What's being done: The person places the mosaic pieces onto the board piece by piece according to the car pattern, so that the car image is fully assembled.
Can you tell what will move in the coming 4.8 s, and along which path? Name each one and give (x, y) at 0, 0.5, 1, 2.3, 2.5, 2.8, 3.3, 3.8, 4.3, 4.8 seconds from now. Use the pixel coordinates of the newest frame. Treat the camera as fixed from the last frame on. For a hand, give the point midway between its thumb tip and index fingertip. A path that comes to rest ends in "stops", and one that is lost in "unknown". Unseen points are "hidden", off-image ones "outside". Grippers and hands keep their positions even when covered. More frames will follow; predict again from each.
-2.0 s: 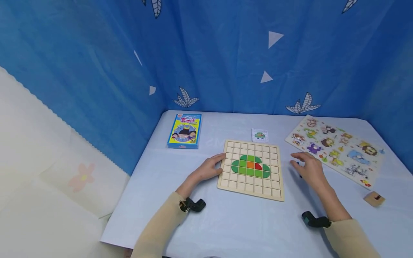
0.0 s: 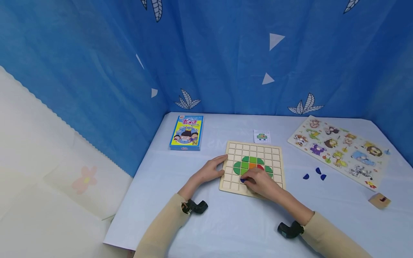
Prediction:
blue semicircle mosaic piece: (306, 176) (306, 176) (306, 176) (277, 163) (255, 168) (244, 176) stops
right hand: (243, 182) (266, 172) (307, 176) (278, 164) (256, 168) (244, 178) (242, 179) (242, 180) (280, 161) (321, 166)

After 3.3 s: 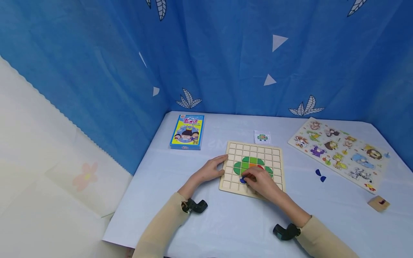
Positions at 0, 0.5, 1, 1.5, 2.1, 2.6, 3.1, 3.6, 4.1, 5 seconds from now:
blue semicircle mosaic piece: (318, 172) (318, 172) (318, 172) (318, 172) (318, 171) (306, 162) (268, 172) (261, 183) stops
right hand: (243, 179) (242, 180) (281, 162) (321, 168) (322, 172) (310, 164) (271, 175) (263, 186) (261, 187) (326, 176)

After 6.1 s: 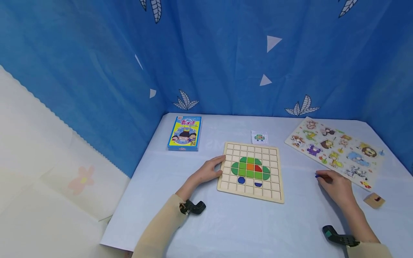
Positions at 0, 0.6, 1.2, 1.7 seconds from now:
blue semicircle mosaic piece: (318, 176) (303, 167) (257, 182) hidden
right hand: (322, 177) (305, 168) (258, 184) unknown

